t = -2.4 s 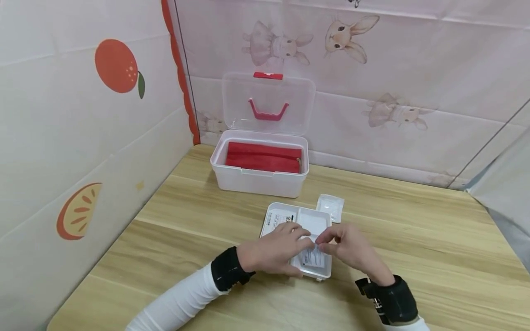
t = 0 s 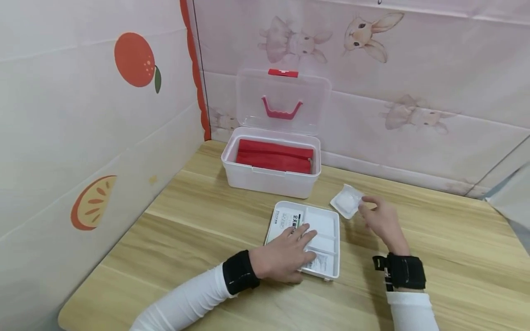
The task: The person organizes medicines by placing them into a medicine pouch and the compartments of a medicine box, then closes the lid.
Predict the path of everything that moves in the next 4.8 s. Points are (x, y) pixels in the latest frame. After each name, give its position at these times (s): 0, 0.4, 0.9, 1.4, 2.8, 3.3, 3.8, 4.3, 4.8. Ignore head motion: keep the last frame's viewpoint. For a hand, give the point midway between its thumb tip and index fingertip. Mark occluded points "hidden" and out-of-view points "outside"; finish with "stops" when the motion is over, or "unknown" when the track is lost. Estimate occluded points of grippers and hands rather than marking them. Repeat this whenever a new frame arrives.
white square packet with blue print: (347, 200) (352, 205) (313, 212) (317, 209) (327, 215) (328, 219) (321, 223) stops
left hand: (306, 268) (315, 242) (309, 203) (311, 201) (315, 211) (315, 223) (311, 233) (311, 234) (309, 242)
right hand: (358, 202) (362, 194) (328, 204) (322, 206) (331, 218) (330, 223) (322, 228) (324, 231) (318, 236)

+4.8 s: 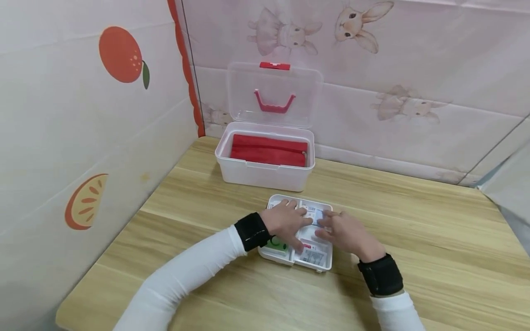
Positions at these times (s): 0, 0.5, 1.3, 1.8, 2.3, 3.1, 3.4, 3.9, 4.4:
left hand: (304, 235) (308, 229) (273, 218) (272, 222) (272, 222) (272, 225) stops
right hand: (312, 229) (317, 226) (316, 221) (318, 220) (319, 219) (317, 232) (316, 233) (314, 234) (311, 232)

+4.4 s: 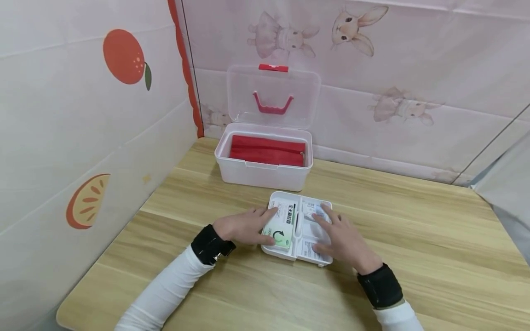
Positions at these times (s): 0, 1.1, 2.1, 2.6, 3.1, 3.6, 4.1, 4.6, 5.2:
white compartment tray: (297, 228) (297, 228) (296, 232) (294, 229) (272, 176) (253, 138) (251, 139) stops
white square packet with blue print: (314, 211) (314, 211) (315, 215) (314, 208) (294, 157) (272, 129) (270, 128) (264, 128) (264, 129)
small printed sachet with red mark: (311, 249) (311, 249) (310, 254) (314, 254) (289, 203) (261, 155) (259, 151) (255, 150) (255, 148)
left hand: (273, 225) (273, 227) (270, 237) (263, 238) (241, 189) (225, 147) stops
right hand: (310, 231) (304, 230) (319, 232) (319, 237) (303, 183) (266, 157) (258, 157) stops

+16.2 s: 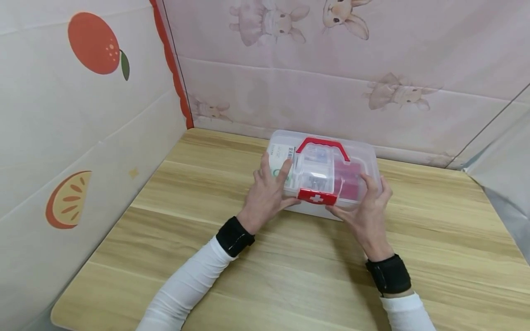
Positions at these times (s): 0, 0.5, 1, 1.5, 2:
clear first-aid box with red handle: (321, 174) (320, 175) (305, 168) (288, 155) hidden
white compartment tray: (302, 167) (301, 168) (286, 163) (273, 149) hidden
left hand: (290, 181) (282, 180) (270, 174) (257, 160) unknown
right hand: (342, 189) (345, 193) (331, 180) (317, 161) unknown

